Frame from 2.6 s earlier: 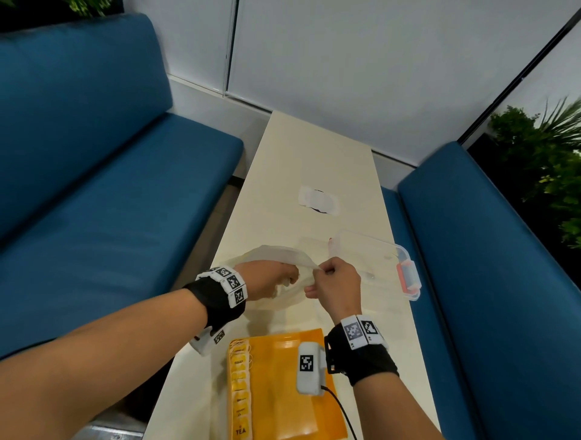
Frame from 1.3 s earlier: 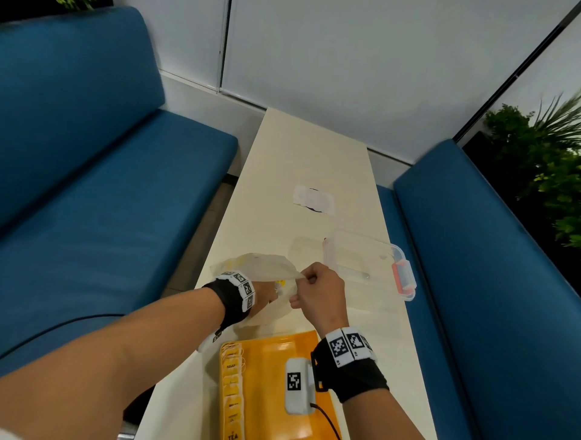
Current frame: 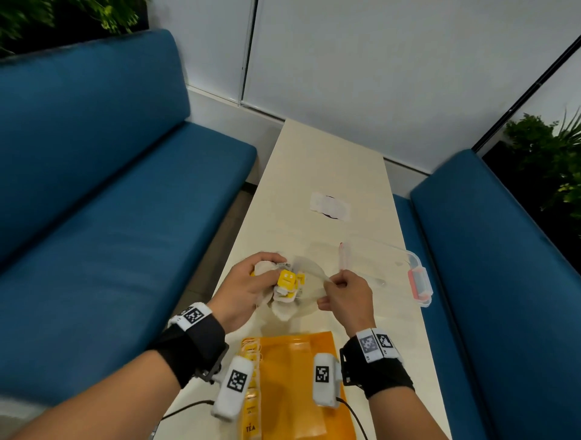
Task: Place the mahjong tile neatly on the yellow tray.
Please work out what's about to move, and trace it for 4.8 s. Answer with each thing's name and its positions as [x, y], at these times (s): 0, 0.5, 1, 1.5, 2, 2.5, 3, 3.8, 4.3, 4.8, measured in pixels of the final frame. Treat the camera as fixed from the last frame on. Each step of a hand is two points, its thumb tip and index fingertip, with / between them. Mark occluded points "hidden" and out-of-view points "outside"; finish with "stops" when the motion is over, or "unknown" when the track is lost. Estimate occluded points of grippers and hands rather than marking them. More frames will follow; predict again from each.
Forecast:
translucent plastic bag of tea bags: [304, 277] [282, 285] stops
bunch of yellow-tagged tea bags: [287, 287] [246, 323] [233, 344] [218, 348] [210, 360] [228, 375] [244, 385] [245, 387] [247, 385] [243, 379]
yellow-tagged tea bag: hidden hidden hidden [277, 362] [273, 386] [261, 438] outside [250, 438] [250, 428] [247, 436]
left hand: [285, 271]/[286, 262] [248, 306]/[250, 296] [239, 325]/[242, 315] [225, 331]/[229, 322] [220, 352]/[225, 334] [239, 362]/[240, 352] [248, 376]/[253, 360] [254, 377]/[255, 362] [256, 377]/[256, 363] [248, 366]/[254, 355]
right hand: [332, 286]/[329, 287] [272, 354]/[266, 331] [246, 367]/[243, 363] [282, 361]/[285, 361] [281, 382]/[284, 382] [267, 431]/[265, 427] [265, 424]/[261, 422] outside/[264, 438] [252, 428]/[257, 431] [265, 383]/[267, 378]

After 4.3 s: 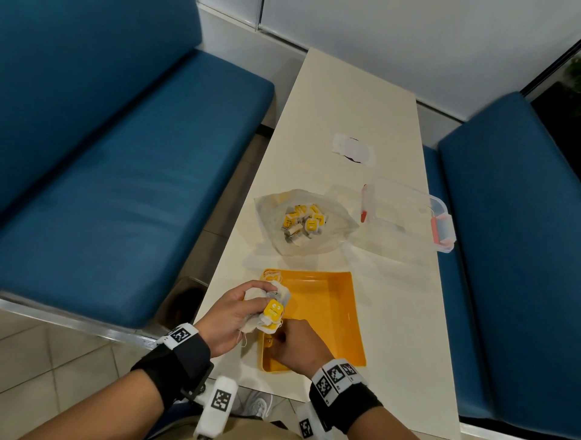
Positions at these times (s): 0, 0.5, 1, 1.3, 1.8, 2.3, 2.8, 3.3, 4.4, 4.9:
bunch of yellow-tagged tea bags: [269, 308] [266, 302] [257, 306] [254, 306] [254, 303] stops
yellow-tagged tea bag: hidden hidden hidden hidden hidden [276, 287] [295, 290] [295, 315] [310, 316] [304, 338]
left hand: [278, 301]/[278, 289] [270, 291]/[276, 283] [271, 280]/[278, 285] [265, 272]/[279, 283] [266, 272]/[279, 282] [268, 275]/[278, 282] stops
right hand: [272, 344]/[276, 347] [287, 306]/[289, 302] [271, 302]/[261, 287] [269, 308]/[258, 284] [273, 288]/[264, 276] [278, 285]/[277, 282] [307, 282]/[298, 281] [314, 308]/[309, 300] [322, 316]/[310, 309] [312, 333]/[310, 316]

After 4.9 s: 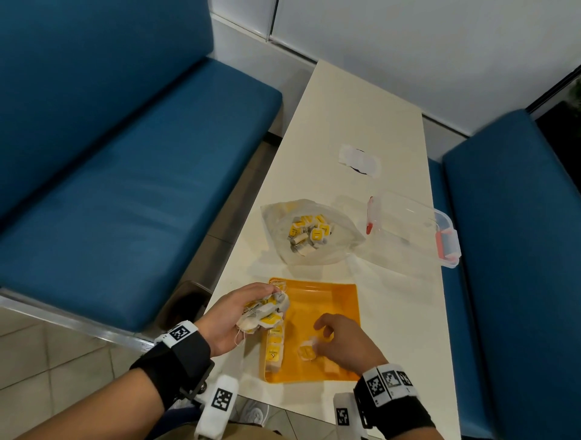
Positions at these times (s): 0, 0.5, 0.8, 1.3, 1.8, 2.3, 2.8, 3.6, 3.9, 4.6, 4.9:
bunch of yellow-tagged tea bags: [263, 312] [264, 313] [264, 313] [264, 314] [264, 312] [263, 312] [273, 284] [260, 278] [264, 292] [271, 297] [268, 296]
yellow-tagged tea bag: [308, 349] [315, 344] [308, 338] [278, 371] [275, 372] stops
yellow-tagged tea bag: hidden hidden hidden hidden hidden hidden hidden [301, 308] [300, 303] [300, 292] [296, 286]
left hand: [273, 288]/[280, 292] [275, 289]/[280, 292] [272, 289]/[281, 293] [273, 290]/[280, 294] [277, 289]/[281, 293] [275, 285]/[281, 290] [280, 255]/[295, 263] [264, 252]/[276, 259] [273, 269]/[285, 275] [282, 270]/[293, 277] [282, 269]/[293, 277]
right hand: [315, 344]/[313, 327] [307, 346]/[306, 341] [304, 339]/[311, 342] [286, 367]/[279, 363] [274, 372]/[280, 347] [267, 376]/[282, 342] [281, 309]/[285, 282] [309, 296]/[302, 289] [310, 294]/[305, 292] [300, 297]/[290, 278] [279, 307]/[275, 301]

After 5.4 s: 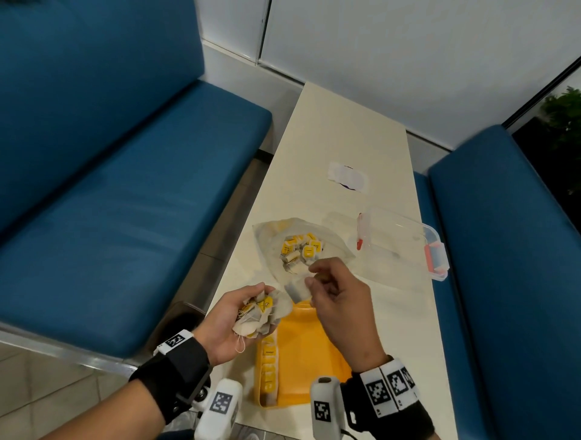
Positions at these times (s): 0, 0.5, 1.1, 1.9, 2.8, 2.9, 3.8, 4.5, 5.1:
bunch of yellow-tagged tea bags: [261, 313] [238, 305] [232, 310] [233, 315] [249, 317] [250, 317] [247, 317] [252, 325] [242, 314]
yellow-tagged tea bag: [299, 289] [315, 312] [290, 317] [285, 308] hidden hidden [286, 315] stops
yellow-tagged tea bag: hidden hidden hidden hidden hidden hidden [292, 280] [278, 307] [267, 296]
left hand: [266, 287]/[277, 294] [243, 281]/[254, 286] [236, 286]/[246, 291] [237, 291]/[247, 297] [259, 289]/[270, 295] [260, 289]/[270, 295] [258, 290]/[264, 296] [279, 307]/[276, 310] [266, 301]/[260, 300]
right hand: [309, 280]/[308, 276] [334, 313]/[314, 306] [303, 310]/[294, 310] [292, 302]/[294, 305] [276, 307]/[269, 303] [277, 306]/[273, 305] [302, 275]/[301, 273] [279, 289]/[282, 292] [304, 323]/[301, 324]

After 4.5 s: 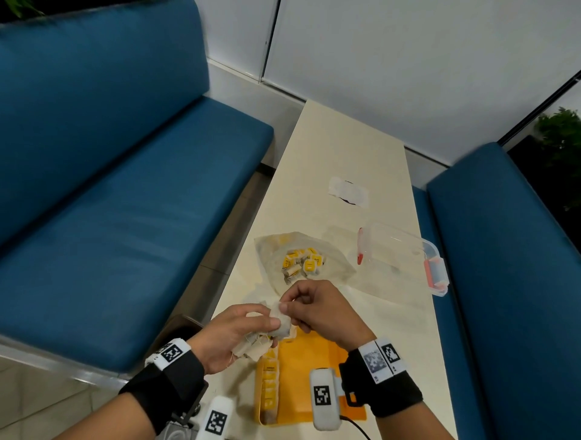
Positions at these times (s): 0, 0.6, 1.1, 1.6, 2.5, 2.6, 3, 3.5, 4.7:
bunch of yellow-tagged tea bags: [254, 339] [244, 329] [245, 329] [255, 329] [255, 328] [255, 329] [240, 325] [245, 327] [247, 334]
yellow-tagged tea bag: [280, 321] [269, 310] [270, 310] [277, 310] [277, 312] [279, 311] [299, 336] [298, 341] [304, 327]
left hand: [281, 322]/[278, 325] [268, 315]/[262, 315] [272, 312]/[266, 310] [277, 315]/[278, 311] [278, 310]/[277, 308] [277, 309]/[277, 306] [259, 311]/[259, 310] [262, 314]/[260, 311] [265, 323]/[262, 320]
right hand: [281, 303]/[284, 307] [305, 338]/[302, 339] [307, 317]/[302, 312] [288, 302]/[286, 298] [283, 310]/[283, 309] [287, 308]/[288, 308] [305, 333]/[308, 331] [300, 342]/[304, 342] [307, 324]/[303, 320]

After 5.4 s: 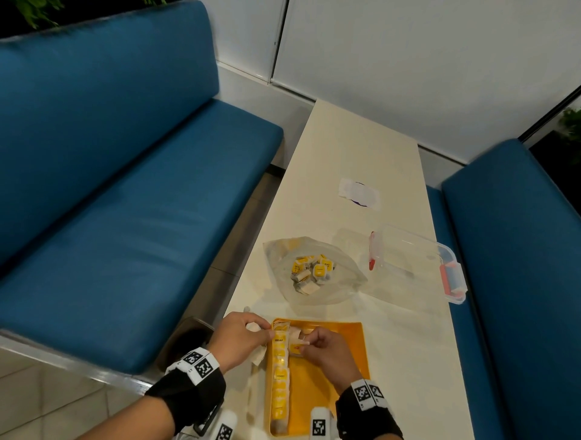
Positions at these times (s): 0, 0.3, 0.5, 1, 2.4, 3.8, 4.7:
left hand: [273, 330]/[270, 327] [274, 331]/[271, 327] [275, 330]/[272, 327] [275, 330]/[272, 327] [277, 330]/[273, 329] [270, 311]/[277, 317] [273, 305]/[280, 315]
right hand: [300, 351]/[304, 347] [298, 344]/[305, 341] [302, 338]/[306, 335] [309, 344]/[312, 342] [306, 331]/[306, 330] [284, 338]/[270, 320] [304, 317]/[306, 315]

